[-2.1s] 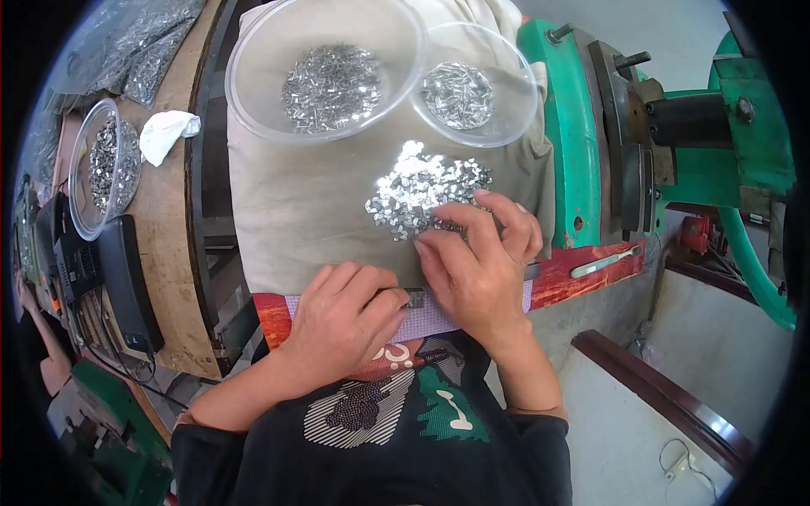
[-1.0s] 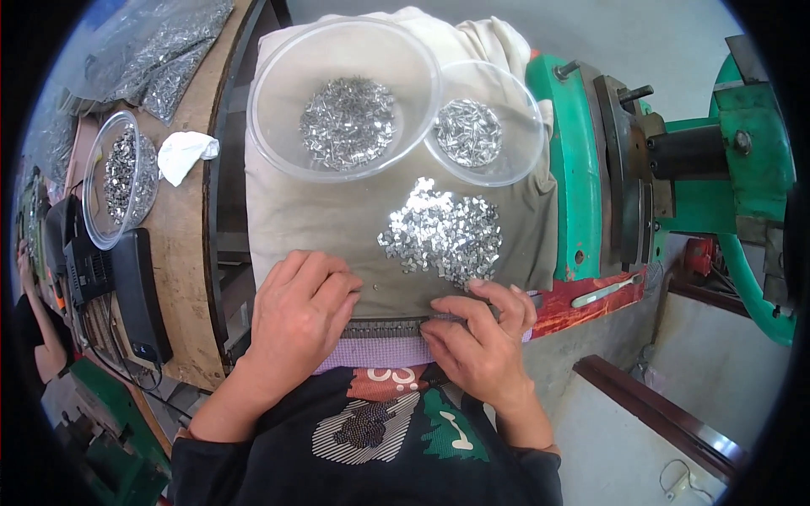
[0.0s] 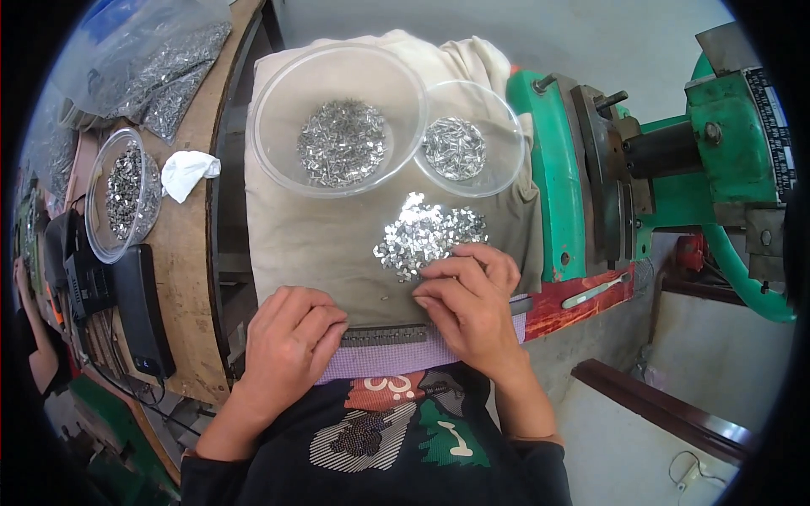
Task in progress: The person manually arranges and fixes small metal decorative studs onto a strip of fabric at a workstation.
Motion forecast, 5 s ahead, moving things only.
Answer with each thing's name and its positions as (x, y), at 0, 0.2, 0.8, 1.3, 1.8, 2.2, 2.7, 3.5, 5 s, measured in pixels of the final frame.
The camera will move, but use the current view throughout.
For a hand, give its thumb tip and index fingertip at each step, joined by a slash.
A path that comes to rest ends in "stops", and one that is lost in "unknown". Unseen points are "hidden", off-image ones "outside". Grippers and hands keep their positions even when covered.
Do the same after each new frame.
dark slotted metal jig bar: (383, 335) (383, 335) (383, 335) (383, 335) (407, 333) (409, 335) (410, 336) (394, 321) (382, 312)
left hand: (337, 328)/(334, 320) (336, 327)/(333, 318) (341, 329)/(338, 321) (363, 343)/(361, 333) (383, 352)/(390, 336) (390, 347)/(392, 339) (396, 350)/(393, 334) (355, 334)/(356, 314) (342, 340)/(343, 314)
right hand: (424, 304)/(425, 295) (414, 309)/(416, 300) (394, 298)/(397, 293) (424, 345)/(424, 339) (430, 348)/(430, 338) (433, 346)/(433, 334) (423, 349)/(430, 321) (433, 330)/(441, 308) (431, 340)/(441, 321)

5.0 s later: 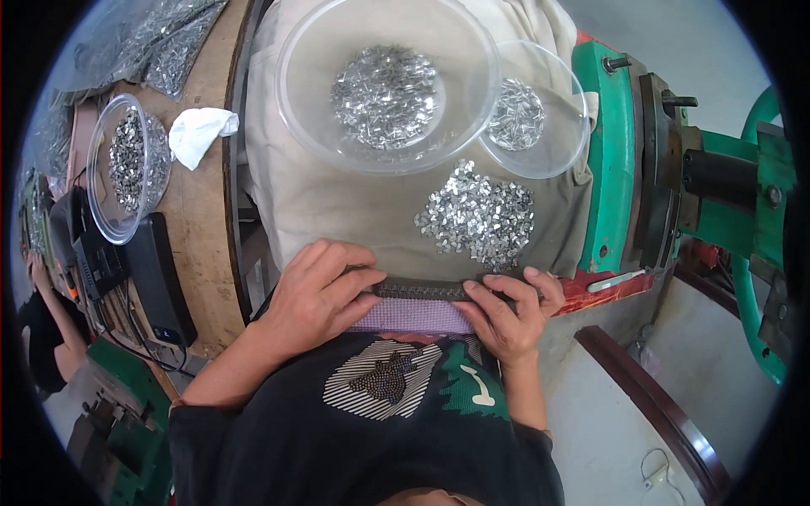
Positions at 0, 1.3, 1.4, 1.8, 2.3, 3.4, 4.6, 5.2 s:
left hand: (369, 301)/(372, 277) (361, 304)/(368, 282) (361, 304)/(368, 282) (358, 304)/(367, 281) (357, 309)/(369, 287) (357, 312)/(364, 289) (422, 272)/(431, 261) (442, 273)/(447, 263)
right hand: (457, 305)/(470, 288) (451, 307)/(469, 290) (450, 308)/(467, 289) (448, 308)/(466, 292) (448, 312)/(465, 294) (453, 306)/(464, 289) (490, 117)/(495, 101) (488, 112)/(493, 104)

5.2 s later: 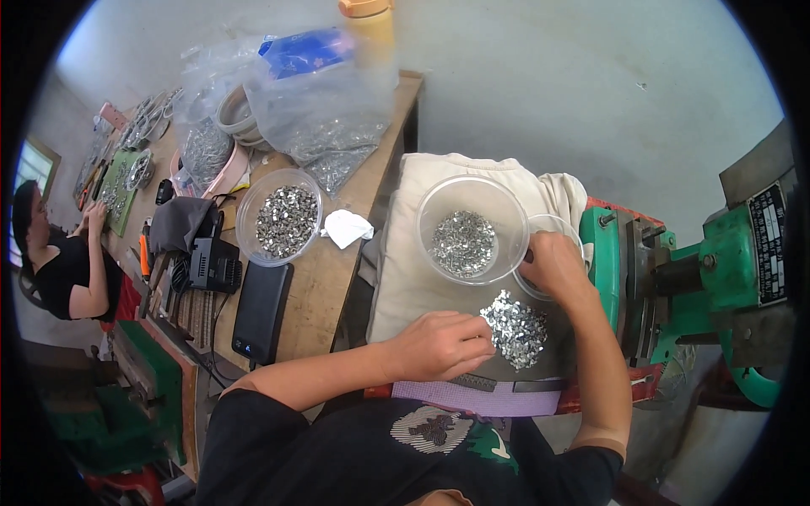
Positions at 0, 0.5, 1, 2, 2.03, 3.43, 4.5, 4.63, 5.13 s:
left hand: (481, 361)/(486, 352) (522, 292)/(527, 283) (563, 262)/(567, 242) (552, 240)/(545, 238) (551, 240)/(544, 237) (554, 242)/(559, 235) (437, 348)/(445, 340) (428, 364)/(433, 355) (413, 381)/(419, 361)
right hand: (524, 262)/(528, 256) (541, 259)/(542, 256) (568, 247)/(561, 245) (564, 245)/(553, 228) (563, 245)/(552, 228) (573, 231)/(559, 229) (464, 360)/(471, 358) (463, 363)/(470, 360) (475, 366)/(478, 359)

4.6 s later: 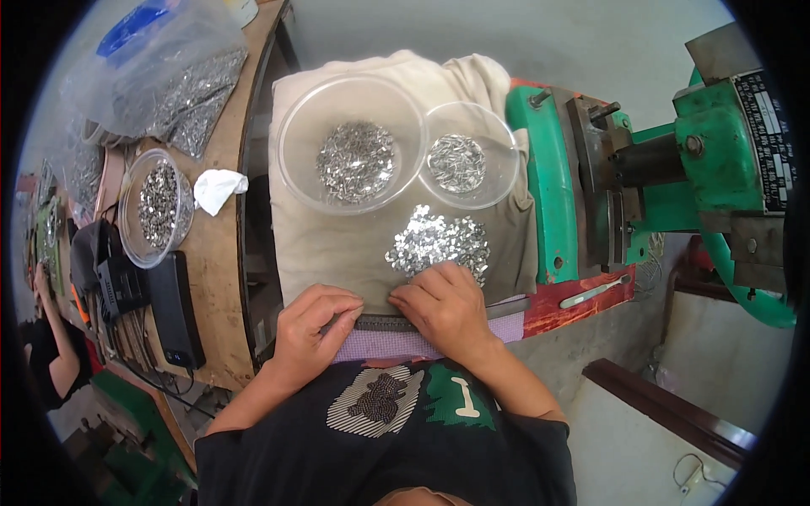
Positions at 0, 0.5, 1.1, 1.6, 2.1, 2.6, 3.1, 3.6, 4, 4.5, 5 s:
left hand: (354, 315)/(355, 305) (350, 335)/(347, 313) (365, 338)/(357, 319) stops
right hand: (397, 302)/(402, 298) (412, 303)/(411, 295) (380, 316)/(385, 308) (378, 319)/(381, 310) (383, 322)/(386, 312) (381, 322)/(386, 312) (393, 323)/(398, 313) (398, 323)/(402, 311) (403, 325)/(405, 311) (408, 324)/(413, 312) (421, 325)/(427, 314)

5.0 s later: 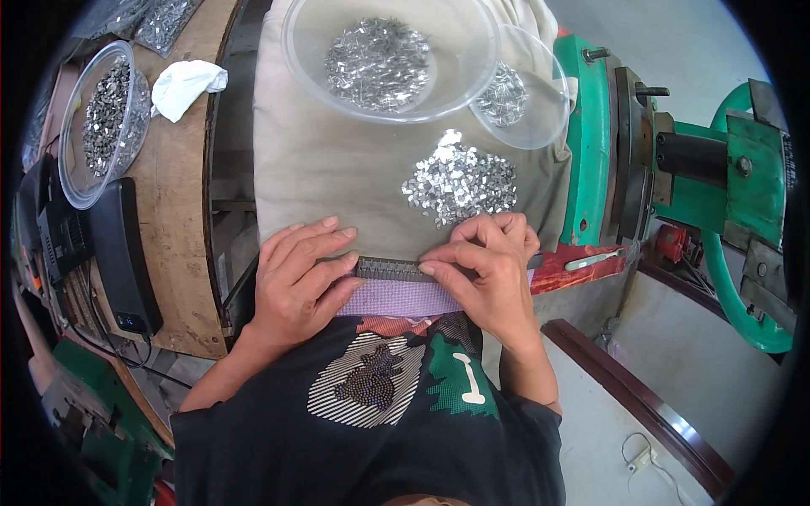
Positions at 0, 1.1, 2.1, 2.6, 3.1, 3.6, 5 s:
flat gray metal cover strip: (534, 262) (534, 262) (534, 262) (534, 262) (534, 262) (534, 262) (503, 265)
right hand: (427, 273)/(435, 261) (449, 275)/(452, 261) (370, 264)/(378, 250) (367, 265)/(376, 255) (542, 125)/(551, 116) (510, 243)/(519, 234) (520, 273)/(535, 260)

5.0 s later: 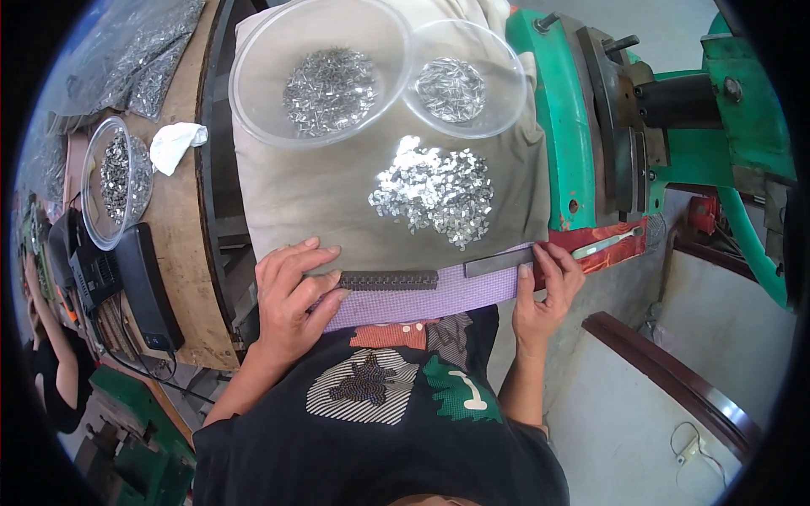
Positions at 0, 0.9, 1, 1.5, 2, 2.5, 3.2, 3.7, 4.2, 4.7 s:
dark slotted metal jig bar: (389, 280) (400, 278) (400, 277) (385, 271) (395, 272) (392, 297) (589, 230) (615, 223) (603, 184) (609, 163)
flat gray metal cover strip: (500, 262) (495, 282) (492, 282) (391, 281) (399, 282) (396, 290) (604, 229) (624, 224) (610, 184) (613, 162)
left hand: (340, 297)/(332, 280) (332, 287)/(324, 271) (331, 285)/(321, 270) (341, 279)/(326, 284) (350, 289)/(334, 286) (343, 306)/(344, 283) (576, 198)/(595, 185) (633, 188)/(630, 173) (595, 210)/(613, 195) (590, 205)/(626, 186)
right hand: (524, 268)/(537, 252) (499, 297)/(516, 278) (497, 299)/(514, 280) (411, 297)/(420, 274) (435, 292)/(448, 260) (431, 308)/(437, 282) (598, 268)/(626, 257) (615, 251)/(635, 251) (601, 225)/(619, 223) (634, 167)/(623, 162)

